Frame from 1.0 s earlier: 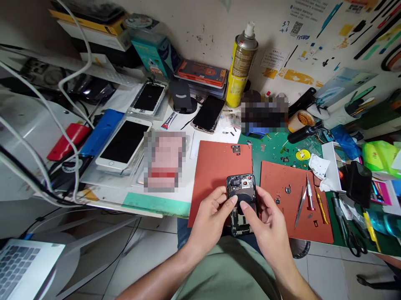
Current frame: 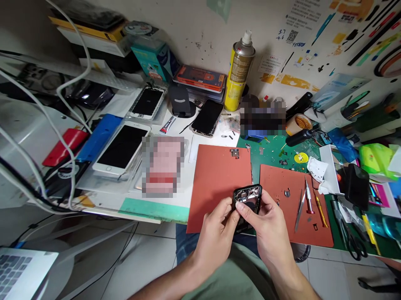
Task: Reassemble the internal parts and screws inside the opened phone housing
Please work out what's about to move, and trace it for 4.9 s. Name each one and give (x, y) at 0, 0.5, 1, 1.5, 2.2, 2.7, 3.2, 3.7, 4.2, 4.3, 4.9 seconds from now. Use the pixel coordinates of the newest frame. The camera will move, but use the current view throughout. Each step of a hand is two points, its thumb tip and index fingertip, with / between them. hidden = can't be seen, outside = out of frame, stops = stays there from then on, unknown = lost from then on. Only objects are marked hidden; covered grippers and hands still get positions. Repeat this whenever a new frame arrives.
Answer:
left hand: (240, 210)/(240, 215) (241, 209)/(243, 207) (240, 209)/(245, 205) (241, 210)/(243, 212) (240, 211)/(242, 215) (233, 207)/(235, 216) (234, 206)/(235, 213) (236, 206)/(234, 217) (236, 205)/(238, 212) stops
right hand: (239, 203)/(242, 194) (239, 203)/(242, 196) (240, 201)/(243, 193) (241, 202)/(245, 195) (241, 202)/(246, 194) (243, 204)/(249, 193) (244, 205)/(254, 188) stops

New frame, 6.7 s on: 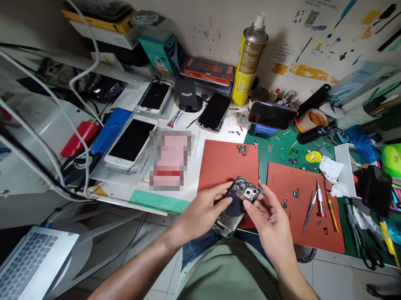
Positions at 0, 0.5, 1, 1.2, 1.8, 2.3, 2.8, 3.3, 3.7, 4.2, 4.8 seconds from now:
opened phone housing: (236, 207) (230, 199) (230, 199) (231, 199) (231, 199) (232, 199) (232, 199) (232, 199) (232, 199) (231, 200) (227, 200)
left hand: (234, 199)/(238, 182) (225, 192)/(242, 191) (226, 195)/(238, 193) (227, 196)/(238, 192) (221, 193)/(241, 192) (225, 198)/(239, 190) (226, 199)/(238, 190) (226, 199)/(238, 190) (225, 199)/(238, 190) (223, 196)/(238, 187) (218, 195)/(222, 189)
right hand: (248, 200)/(256, 185) (253, 190)/(249, 186) (248, 186)/(241, 189) (248, 185)/(241, 191) (248, 185)/(242, 192) (247, 184)/(240, 191) (247, 184)/(240, 192) (247, 185)/(241, 192) (247, 186)/(241, 192) (247, 185)/(241, 192) (232, 181)/(228, 186)

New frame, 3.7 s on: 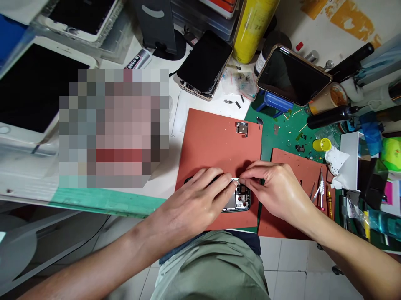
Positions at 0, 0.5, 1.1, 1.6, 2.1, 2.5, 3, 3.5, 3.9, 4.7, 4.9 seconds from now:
opened phone housing: (226, 196) (225, 197) (220, 198) (219, 198) (216, 197) (214, 197) stops
left hand: (217, 196)/(234, 184) (215, 192)/(237, 181) (206, 191)/(213, 184) (200, 192)/(211, 191) (199, 193)/(211, 189) (199, 193)/(210, 188) (199, 193)/(210, 188) (197, 193)/(210, 188) (196, 195)/(211, 186) stops
right hand: (246, 178)/(238, 186) (245, 177)/(237, 186) (228, 172)/(221, 178) (219, 175)/(214, 182) (219, 177)/(215, 183) (220, 178)/(214, 183) (220, 178)/(213, 185) (221, 177)/(214, 187) (225, 178)/(216, 190) (223, 177)/(216, 189) (222, 176)/(215, 187)

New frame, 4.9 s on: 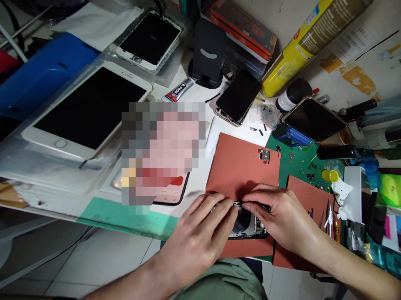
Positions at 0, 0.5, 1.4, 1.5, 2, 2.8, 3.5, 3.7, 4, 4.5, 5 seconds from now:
left hand: (226, 221)/(238, 210) (225, 220)/(237, 210) (224, 222)/(237, 210) (224, 222)/(237, 210) (224, 225)/(238, 210) (221, 231)/(236, 210) stops

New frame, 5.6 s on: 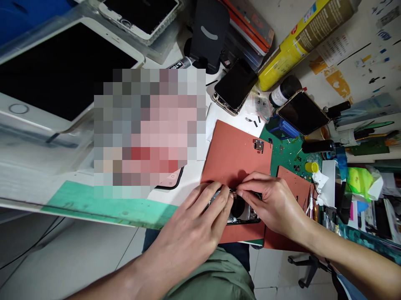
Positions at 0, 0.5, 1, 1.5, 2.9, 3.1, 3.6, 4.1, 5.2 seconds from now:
right hand: (243, 189)/(235, 199) (241, 189)/(233, 198) (236, 187)/(231, 193) (239, 188)/(231, 196) (233, 189)/(231, 197) (233, 191)/(230, 196) (234, 190)/(230, 193) (233, 190)/(231, 195) (236, 190)/(230, 196)

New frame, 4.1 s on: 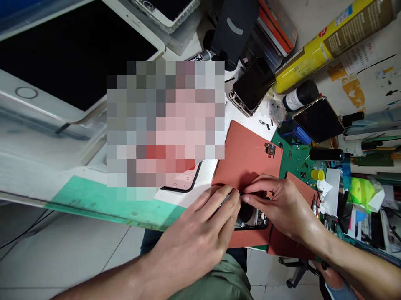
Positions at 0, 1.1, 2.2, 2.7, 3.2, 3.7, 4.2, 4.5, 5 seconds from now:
opened phone housing: (243, 212) (246, 212) (245, 212) (245, 212) (246, 212) (256, 214) (257, 223) (260, 215) (256, 211)
left hand: (227, 221)/(241, 200) (226, 220)/(241, 202) (226, 220)/(240, 204) (228, 219)/(240, 202) (225, 216)/(243, 202) (241, 205)/(258, 185) (238, 233)/(250, 205) (246, 265)/(255, 227) (248, 249)/(259, 214)
right hand: (243, 194)/(241, 199) (247, 194)/(241, 200) (249, 194)/(242, 200) (246, 194)/(242, 200) (255, 192)/(247, 190) (268, 264)/(243, 251) (277, 258)/(248, 238) (277, 220)/(261, 216) (273, 218)/(262, 214)

